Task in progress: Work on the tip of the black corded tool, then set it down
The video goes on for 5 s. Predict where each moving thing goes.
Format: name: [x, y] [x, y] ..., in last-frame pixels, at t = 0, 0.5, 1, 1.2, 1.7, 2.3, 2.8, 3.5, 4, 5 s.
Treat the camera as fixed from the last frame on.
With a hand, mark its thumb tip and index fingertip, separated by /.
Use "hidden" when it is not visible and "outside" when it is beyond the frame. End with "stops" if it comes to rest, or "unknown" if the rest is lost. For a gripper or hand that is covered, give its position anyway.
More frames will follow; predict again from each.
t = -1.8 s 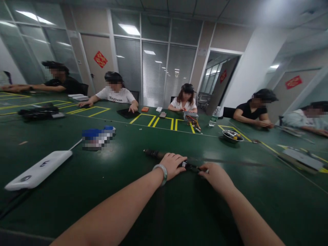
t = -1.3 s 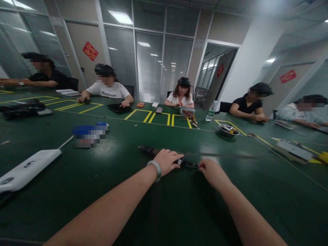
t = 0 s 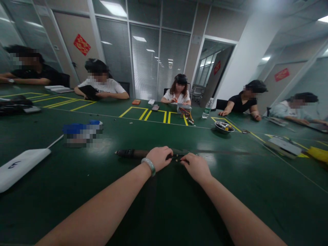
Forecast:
right hand: [184, 162]/[183, 161] [179, 157]/[180, 158] [178, 159]/[179, 160] [178, 159]/[179, 160] [178, 158]/[178, 160] stops

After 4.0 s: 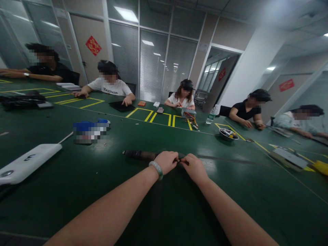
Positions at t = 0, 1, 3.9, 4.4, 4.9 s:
black corded electric screwdriver: [153, 157] [153, 157] [274, 176] stops
left hand: [177, 162]/[177, 161] [176, 162]/[178, 159] [180, 170]/[182, 156] [181, 170]/[180, 157] unknown
right hand: [183, 162]/[182, 163] [183, 163]/[182, 163] [165, 160]/[162, 151] [191, 159]/[191, 148] [283, 182]/[301, 189]

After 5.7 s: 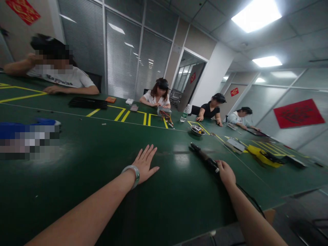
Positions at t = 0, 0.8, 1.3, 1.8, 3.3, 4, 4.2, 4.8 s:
black corded electric screwdriver: [204, 157] [136, 160] [131, 156] [128, 155] [132, 157] stops
left hand: [159, 167]/[156, 149] [156, 164]/[159, 146] [150, 159]/[153, 150] [147, 157]/[147, 148] [153, 162]/[154, 158] [154, 163]/[156, 154] stops
right hand: [218, 161]/[216, 162] [157, 148]/[155, 147] [156, 164]/[159, 147] [171, 165]/[173, 164] [159, 159]/[159, 159] stops

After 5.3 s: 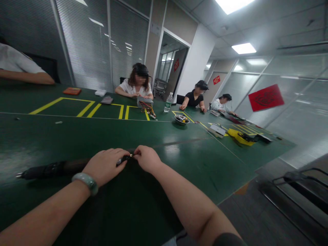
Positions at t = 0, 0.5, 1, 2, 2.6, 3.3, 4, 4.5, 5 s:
black corded electric screwdriver: [80, 165] [80, 165] [84, 165] stops

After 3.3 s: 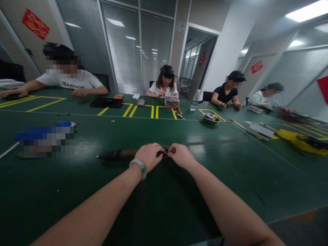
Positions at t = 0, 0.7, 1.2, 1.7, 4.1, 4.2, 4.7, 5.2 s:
black corded electric screwdriver: [132, 154] [133, 154] [132, 154] [131, 154] [255, 156] [255, 156] [255, 156] [250, 155]

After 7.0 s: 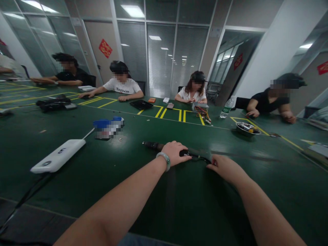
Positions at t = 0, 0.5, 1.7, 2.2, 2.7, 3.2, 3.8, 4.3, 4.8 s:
black corded electric screwdriver: [168, 149] [172, 149] [173, 149] [174, 149] [174, 150] [172, 149] [199, 150] [235, 159] [300, 176]
left hand: [192, 157]/[187, 150] [192, 159]/[192, 153] [193, 160]/[193, 158] [193, 160]/[193, 158] [193, 160]/[193, 158] [193, 160]/[194, 156] [189, 157]/[197, 147] [194, 166]/[194, 154] [194, 165]/[194, 153]
right hand: [208, 165]/[212, 166] [206, 159]/[207, 161] [202, 161]/[201, 161] [201, 162]/[201, 162] [200, 160]/[200, 161] [197, 159]/[196, 159] [232, 159]/[224, 154] unknown

